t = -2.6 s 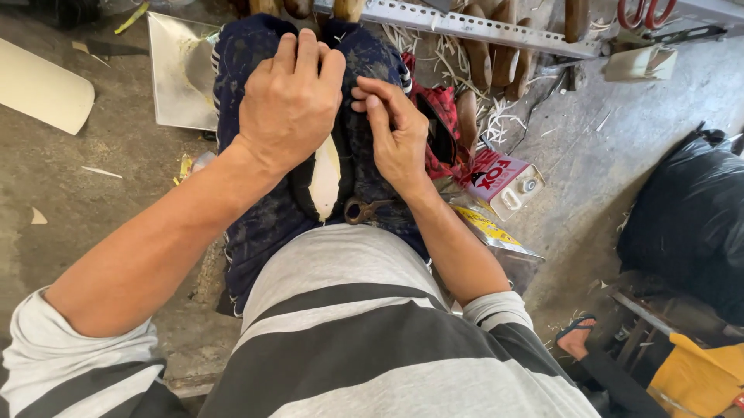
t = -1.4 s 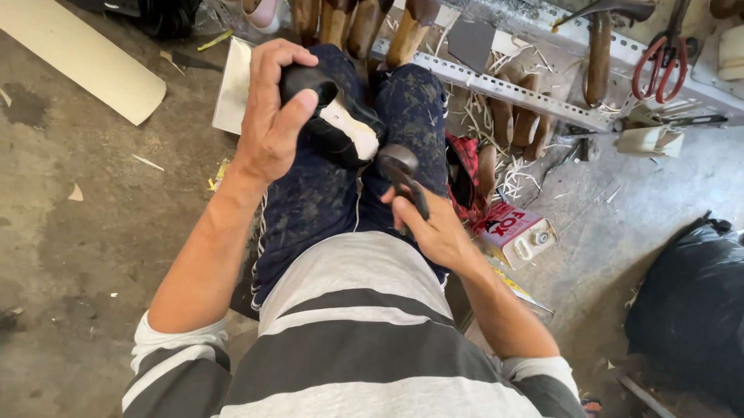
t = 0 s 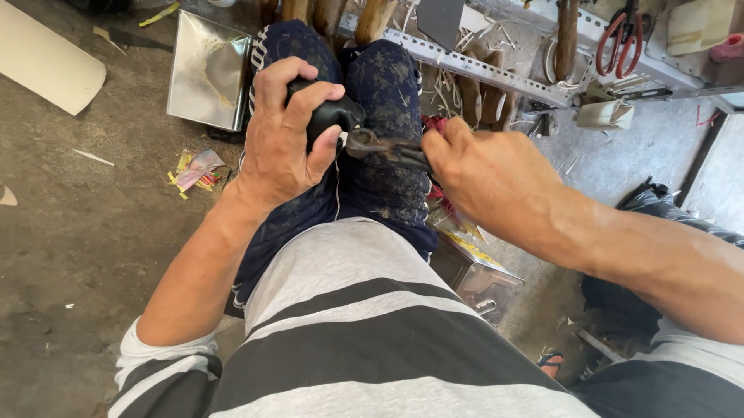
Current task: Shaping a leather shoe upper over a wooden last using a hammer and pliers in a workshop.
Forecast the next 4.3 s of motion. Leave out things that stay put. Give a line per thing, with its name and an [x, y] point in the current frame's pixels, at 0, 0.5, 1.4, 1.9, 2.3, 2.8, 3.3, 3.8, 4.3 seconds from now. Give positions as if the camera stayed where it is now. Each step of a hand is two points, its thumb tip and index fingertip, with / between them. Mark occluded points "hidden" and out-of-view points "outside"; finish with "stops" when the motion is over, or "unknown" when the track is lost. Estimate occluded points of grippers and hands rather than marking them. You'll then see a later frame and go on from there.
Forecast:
black leather shoe on a wooden last: [329, 114] [274, 97] [325, 111] [295, 105] [299, 110] [301, 104] [309, 119] [274, 113] [288, 115]
metal pliers with black handles: [401, 152] [469, 189] [391, 131] [353, 177] [355, 201] [367, 138] [388, 133] [378, 174] [335, 188]
left hand: [338, 126]/[336, 88] [210, 68]/[223, 31] [325, 122]/[332, 77] [271, 86]/[281, 46] [280, 90]/[291, 47] [298, 103]/[305, 59] [312, 121]/[314, 79] [234, 103]/[254, 49] [240, 53]/[254, 26]
right hand: [454, 160]/[449, 155] [493, 191]/[438, 170] [403, 146]/[399, 118] [354, 191]/[337, 182] [373, 212]/[334, 188] [377, 154]/[361, 123] [409, 141]/[409, 124] [378, 193]/[383, 171] [331, 193]/[299, 179]

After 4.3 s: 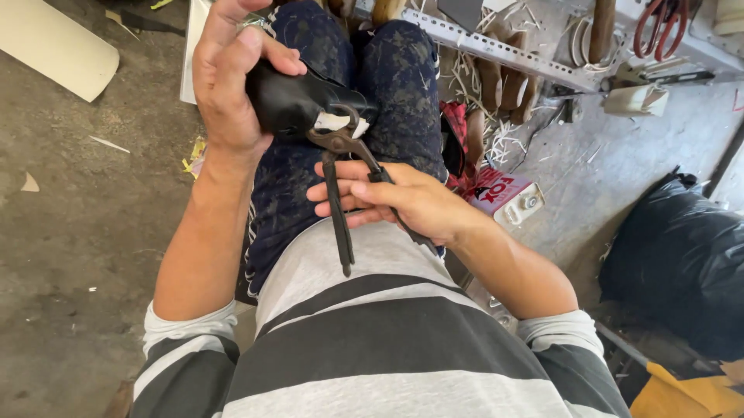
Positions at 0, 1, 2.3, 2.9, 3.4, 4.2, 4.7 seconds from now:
black leather shoe on a wooden last: [305, 102] [291, 85] [341, 90] [348, 93] [337, 100] stops
metal pliers with black handles: [355, 180] [355, 174] [335, 173] [344, 168] [334, 162] [344, 185] [340, 182]
left hand: [254, 34]/[269, 3] [221, 6]/[268, 17] [312, 99]/[308, 68] [325, 110]/[317, 82] [303, 115]/[292, 84] [315, 131]/[302, 100] [312, 131]/[293, 99]
right hand: [350, 186]/[315, 170] [341, 169]/[338, 149] [352, 180]/[333, 147] [369, 161]/[363, 154] [346, 165]/[338, 179] [354, 186]/[350, 171] [348, 183]/[337, 174]

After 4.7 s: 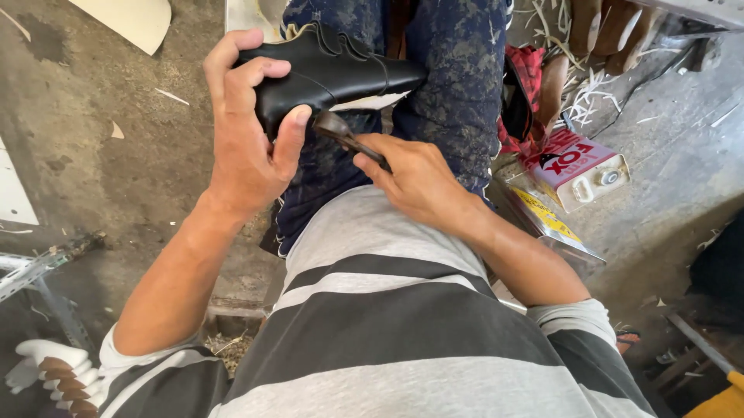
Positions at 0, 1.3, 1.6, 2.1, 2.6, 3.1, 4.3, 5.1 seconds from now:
black leather shoe on a wooden last: [329, 73] [422, 54] [424, 55] [413, 43] [414, 46] [412, 40] [389, 42] [412, 20]
metal pliers with black handles: [363, 149] [443, 170] stops
hammer with wooden handle: hidden outside [562, 79] [428, 70] [399, 76] [441, 63] [366, 127] [565, 77]
left hand: [300, 108]/[281, 68] [367, 25]/[363, 2] [387, 58]/[369, 6] [378, 62]/[354, 2] [378, 68]/[353, 9] [378, 67]/[352, 11] [338, 89]/[261, 5] [418, 59]/[390, 6]
right hand: [359, 158]/[352, 145] outside [514, 91]/[490, 111] [401, 84]/[413, 81] [375, 81]/[395, 83] [406, 82]/[421, 83] [358, 116]/[358, 91] [530, 78]/[543, 59]

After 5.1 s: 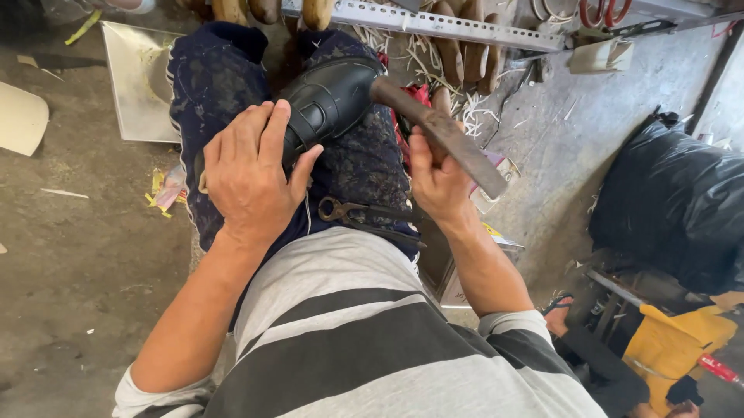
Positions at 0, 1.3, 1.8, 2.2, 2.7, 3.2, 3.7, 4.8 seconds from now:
black leather shoe on a wooden last: [305, 113] [313, 124] [303, 137] [308, 123] [316, 115] [308, 123] [295, 126] [312, 152]
metal pliers with black handles: [366, 217] [366, 217] [366, 217] [366, 217] [366, 217] [366, 217] [366, 217] [410, 197]
hammer with wooden handle: [437, 134] [411, 149] [392, 126] [407, 125] [429, 163] [415, 128] outside outside
left hand: [317, 144]/[283, 106] [330, 163]/[303, 127] [333, 170]/[312, 141] [321, 148]/[295, 114] [310, 122]/[283, 94] [314, 131]/[289, 103] [329, 189]/[331, 171] [335, 114]/[295, 54]
right hand: [413, 137]/[419, 120] [391, 163]/[395, 173] [376, 137]/[392, 139] [388, 133]/[397, 120] [408, 173]/[410, 168] [401, 127]/[407, 107] outside [393, 214]/[375, 196]

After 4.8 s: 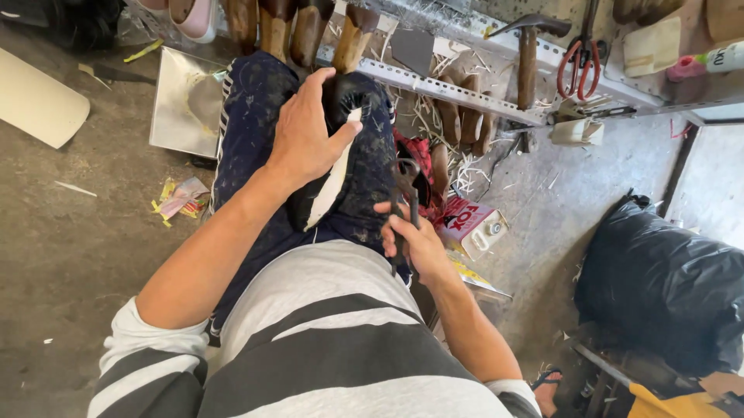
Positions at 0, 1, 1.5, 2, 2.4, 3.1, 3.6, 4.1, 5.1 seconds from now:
black leather shoe on a wooden last: [329, 157] [274, 137] [268, 137] [261, 128] [273, 142] [264, 124] [253, 117] [267, 128] [267, 128]
metal pliers with black handles: [409, 209] [323, 148] [340, 158] [384, 203] [340, 188] [344, 156] [324, 151] [335, 127] [322, 168]
left hand: [355, 124]/[331, 73] [245, 132]/[256, 103] [248, 138]/[263, 105] [261, 146]/[237, 91] [245, 152]/[257, 104] [243, 129]/[257, 84] [220, 116]/[239, 75] [243, 125]/[266, 86] [248, 127]/[259, 97]
right hand: [393, 222]/[377, 209] [336, 164]/[320, 152] [356, 171]/[351, 156] [379, 203]/[356, 219] [349, 202]/[331, 171] [384, 166]/[348, 132] [333, 171]/[315, 145] [358, 142]/[327, 124] [344, 186]/[318, 141]

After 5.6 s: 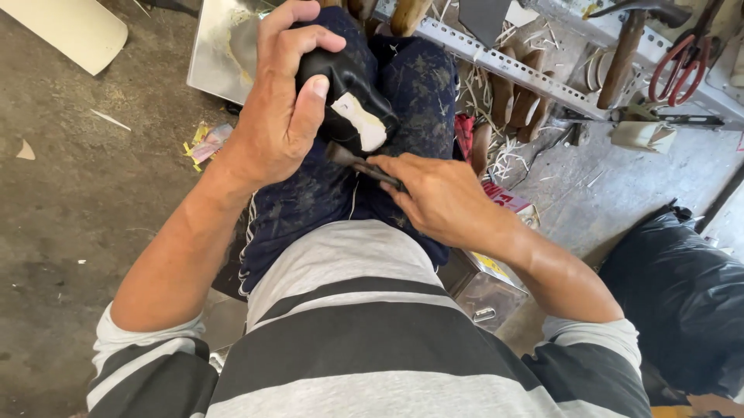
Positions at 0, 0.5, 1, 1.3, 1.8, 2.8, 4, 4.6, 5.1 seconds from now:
black leather shoe on a wooden last: [346, 102] [348, 101] [342, 92] [338, 101] [344, 100] [357, 113] hidden [354, 86] [372, 118]
metal pliers with black handles: [374, 172] [396, 132] [400, 133] [399, 166] [393, 145] [414, 157] [367, 177] [375, 141] [388, 179]
left hand: [320, 78]/[335, 41] [327, 91]/[345, 58] [331, 98]/[351, 67] [341, 115]/[356, 81] [338, 110]/[345, 72] [355, 125]/[360, 85] unknown
right hand: [394, 185]/[378, 146] [400, 150]/[378, 116] [450, 127]/[423, 111] [434, 176]/[415, 150] [412, 163]/[389, 116] [426, 162]/[429, 149] [370, 194]/[361, 168] [377, 148]/[378, 132] [395, 187]/[405, 176]

